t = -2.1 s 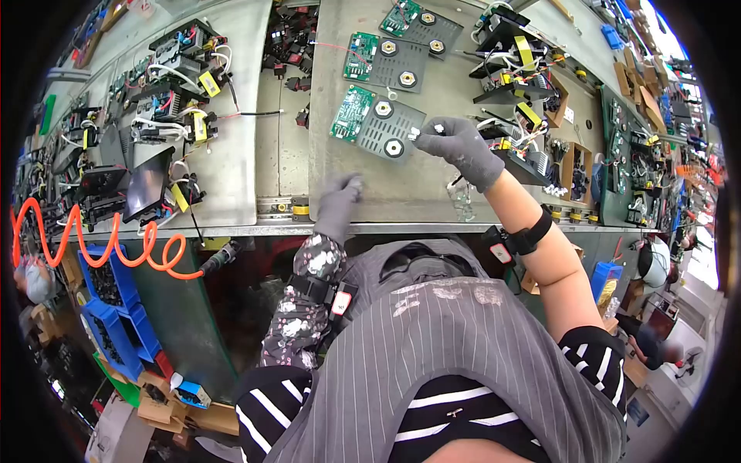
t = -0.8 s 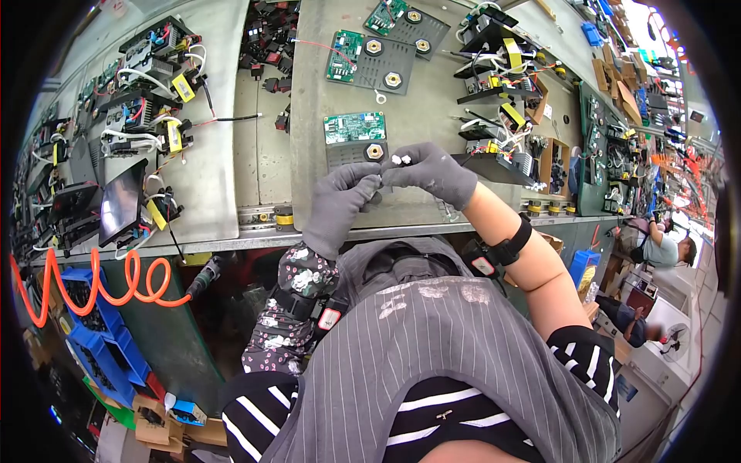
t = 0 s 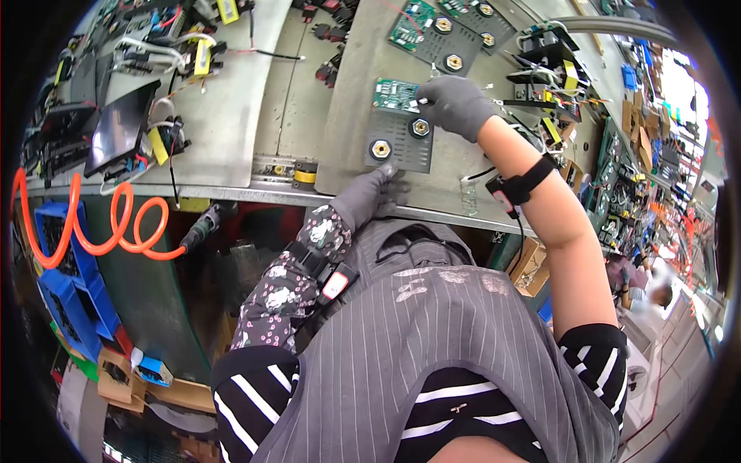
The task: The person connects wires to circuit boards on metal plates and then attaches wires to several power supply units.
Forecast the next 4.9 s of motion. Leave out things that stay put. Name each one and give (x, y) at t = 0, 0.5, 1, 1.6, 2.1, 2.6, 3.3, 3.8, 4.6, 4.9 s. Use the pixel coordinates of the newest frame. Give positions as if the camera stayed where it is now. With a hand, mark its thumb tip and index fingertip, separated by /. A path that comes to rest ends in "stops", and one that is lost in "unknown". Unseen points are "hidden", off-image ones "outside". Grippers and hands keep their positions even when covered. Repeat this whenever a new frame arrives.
vented metal plate with green circuit board: (402, 125) (398, 124) (398, 124) (404, 124) (397, 85) (392, 79) stops
vented metal plate with green circuit board: (434, 39) (434, 39) (434, 39) (434, 39) (434, 39) (434, 39) (434, 39) (434, 39) (446, 76) (447, 78)
bunch of thin black wires with white connectors: (425, 101) (423, 106) (419, 102) (424, 104) (546, 83) (522, 69) (509, 57) (486, 21) (456, 57) (453, 59)
thin black wire with white connector and ring terminal: (424, 98) (425, 105) (421, 101) (422, 102) (424, 68) hidden hidden (449, 56) hidden hidden
left hand: (393, 163)/(404, 174) (391, 155)/(400, 164) (393, 157)/(399, 164) (391, 154)/(399, 160) (387, 120)/(395, 133) (527, 89)/(517, 71) (502, 77)/(504, 63) (466, 74)/(469, 81) (438, 111)/(443, 122) (439, 114)/(445, 124)
right hand: (423, 105)/(421, 101) (424, 111)/(429, 107) (423, 109)/(427, 105) (425, 112)/(424, 103) (549, 67)/(534, 40) (520, 85)/(504, 80) (515, 62)/(500, 67) (482, 18)/(474, 17) (464, 58)/(455, 56) (466, 55)/(454, 55)

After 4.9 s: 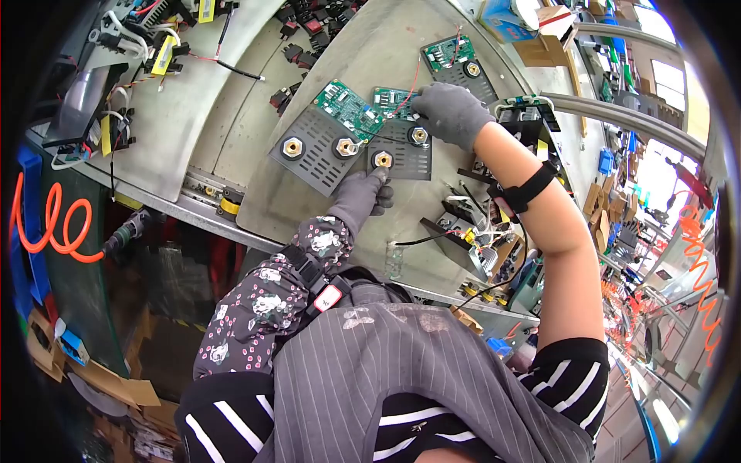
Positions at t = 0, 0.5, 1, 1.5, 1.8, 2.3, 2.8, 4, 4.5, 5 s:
vented metal plate with green circuit board: (326, 137) (326, 137) (326, 137) (326, 137) (326, 137) (326, 137) (326, 137) (326, 137) (341, 135) (349, 120)
bunch of thin black wires with white connectors: (415, 116) (416, 114) (431, 105) (437, 135) (452, 126) (474, 60) hidden hidden hidden hidden
left hand: (383, 171)/(387, 181) (384, 171)/(385, 180) (380, 184)/(379, 197) (447, 147)/(439, 164) (446, 154)/(439, 150) (372, 232)/(372, 231) (372, 221)/(373, 224) (372, 221)/(374, 225) (317, 189)/(329, 172) (350, 178)/(349, 173)
right hand: (429, 115)/(418, 112) (430, 116)/(430, 116) (439, 112)/(428, 97) (459, 149)/(439, 127) (470, 130)/(461, 130) (486, 63)/(482, 62) (477, 60)/(477, 59) (477, 58)/(471, 57) (493, 115)/(490, 91) (518, 272)/(525, 263)

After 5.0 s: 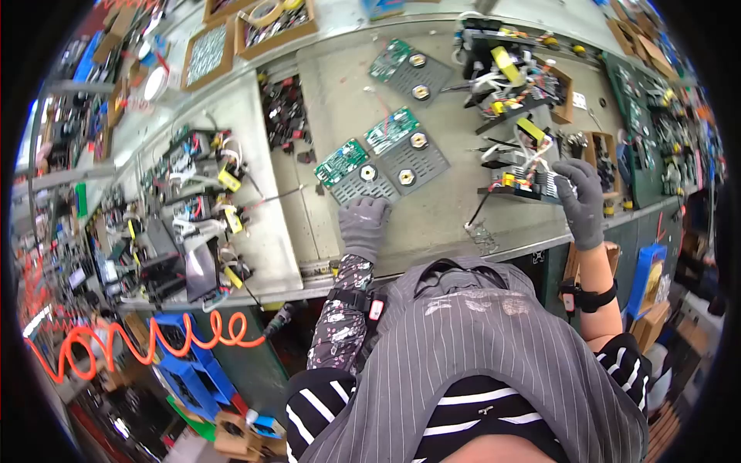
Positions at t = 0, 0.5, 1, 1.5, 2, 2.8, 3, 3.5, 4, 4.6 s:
left hand: (388, 207)/(386, 205) (429, 249)/(431, 245) (417, 235)/(413, 233) (444, 250)/(429, 245) (564, 220)/(558, 214) (527, 195)/(520, 190) (538, 200)/(529, 194) (532, 198)/(524, 189) (569, 219)/(559, 212) (368, 206)/(344, 189)
right hand: (556, 180)/(559, 166) (562, 270)/(560, 266) (661, 297)/(654, 291) (669, 294)/(666, 294) (665, 320)/(663, 320) (678, 318)/(671, 305) (677, 315)/(670, 302) (674, 318)/(668, 309) (647, 325)/(644, 329) (665, 313)/(663, 309)

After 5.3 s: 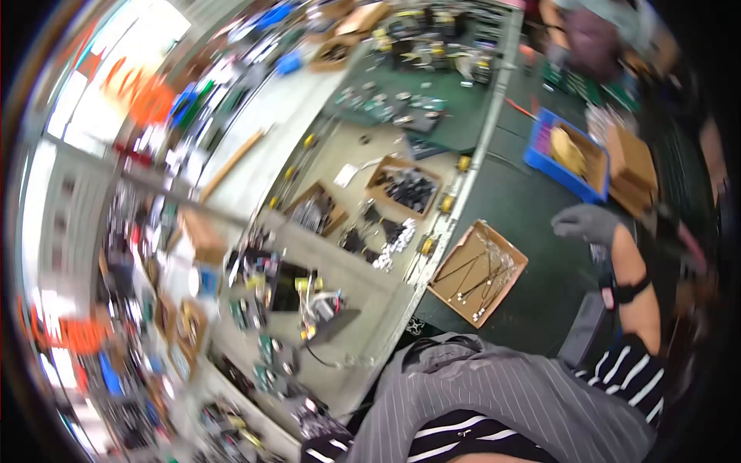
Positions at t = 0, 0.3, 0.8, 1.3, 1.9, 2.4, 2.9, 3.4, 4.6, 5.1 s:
vented metal plate with green circuit board: (276, 385) (275, 394) (251, 369) (216, 325) (243, 360) (255, 345) (299, 325) (359, 304) (307, 355) (269, 409)
thin red wire with white connector and ring terminal: hidden hidden hidden hidden hidden hidden hidden hidden (377, 338) (310, 382)
left hand: (305, 271)/(307, 270) (328, 212)/(330, 208) (347, 194)/(347, 185) (234, 342)/(225, 334) (257, 370)/(261, 355) (256, 364)/(259, 354) (286, 348)/(288, 340) (329, 337)/(329, 335) (311, 373)/(310, 360) (289, 411)/(281, 400)
right hand: (561, 232)/(558, 225) (560, 245)/(557, 242) (549, 254)/(546, 247) (550, 268)/(546, 261) (555, 238)/(542, 216) (572, 230)/(562, 229) (572, 169)/(565, 170) (570, 104)/(572, 92) (379, 341)/(372, 331) (310, 385)/(310, 374)

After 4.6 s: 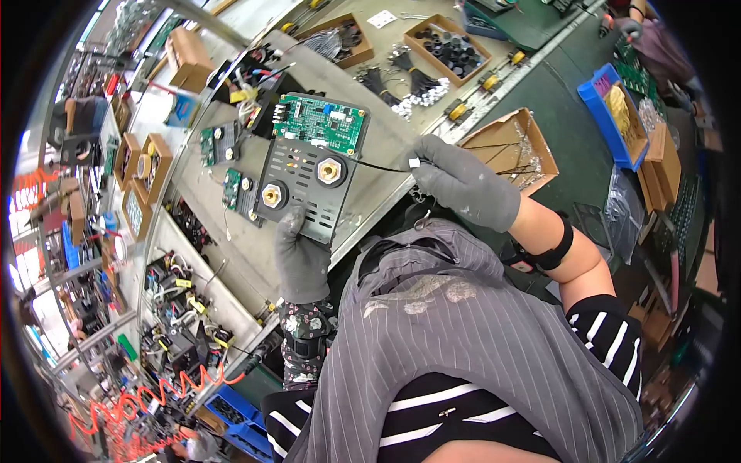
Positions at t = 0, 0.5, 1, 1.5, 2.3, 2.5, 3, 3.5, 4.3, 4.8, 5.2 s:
vented metal plate with green circuit board: (310, 166) (253, 229) (234, 253) (239, 253) (244, 254) (243, 254) (244, 254) (245, 256) (241, 256) (239, 256) (269, 257)
thin red wire with white connector and ring terminal: (415, 169) (296, 217) (238, 243) (234, 243) (269, 278) (267, 279) (268, 280) (278, 276) (270, 263) (271, 265) (299, 260)
left hand: (295, 210)/(297, 191) (250, 266)/(242, 248) (241, 291)/(230, 285) (248, 296)/(236, 298) (249, 293)/(238, 291) (247, 294)/(237, 291) (246, 293)/(236, 290) (245, 293)/(236, 291) (244, 290)/(236, 289) (241, 284)/(233, 283) (263, 286)/(267, 272)
right hand: (422, 172)/(407, 160) (297, 220)/(299, 204) (237, 253)/(256, 240) (232, 256)/(253, 249) (240, 257)/(264, 251) (238, 257)/(264, 256) (244, 262)/(266, 257) (253, 257)/(272, 263) (254, 253)/(249, 186) (245, 252)/(246, 193) (222, 260)/(218, 225)

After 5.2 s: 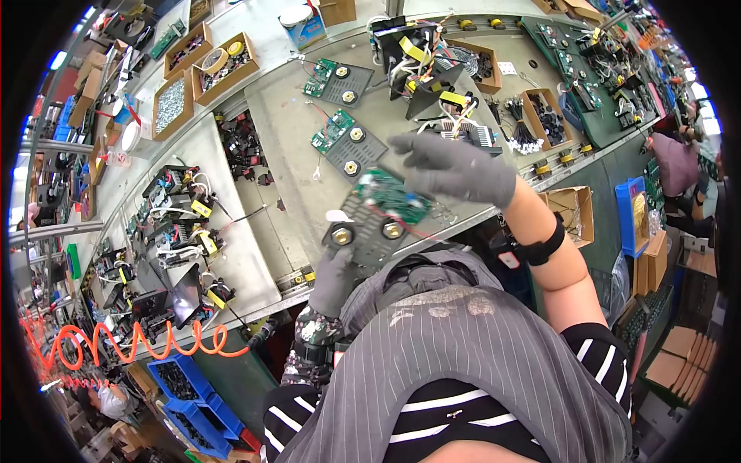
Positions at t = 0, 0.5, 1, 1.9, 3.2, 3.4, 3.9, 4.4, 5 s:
vented metal plate with green circuit board: (376, 215) (306, 215) (282, 150) (270, 123) (289, 161) (301, 169) stops
vented metal plate with green circuit board: (348, 146) (348, 146) (325, 127) (316, 112) (289, 123) stops
vented metal plate with green circuit board: (338, 83) (338, 83) (338, 83) (345, 73) (300, 77) (295, 79) (282, 87) stops
thin red wire with white connector and ring terminal: (415, 231) (313, 173) (273, 134) (266, 116) (285, 146) (291, 150) (289, 150) stops
left hand: (355, 246)/(359, 232) (318, 238)/(313, 226) (294, 166)/(304, 162) (313, 147)/(301, 124) (332, 144)/(318, 140) (342, 150)/(327, 145) (334, 137)/(317, 136) (346, 215)/(339, 208) (270, 272)/(240, 278)
right hand: (410, 184)/(395, 147) (380, 144)/(385, 139) (363, 130)/(363, 125) (357, 96)/(356, 96) (332, 84)/(329, 86) (327, 83)/(322, 84) (316, 88)/(306, 90) (371, 63)/(358, 57) (533, 155)/(532, 154)

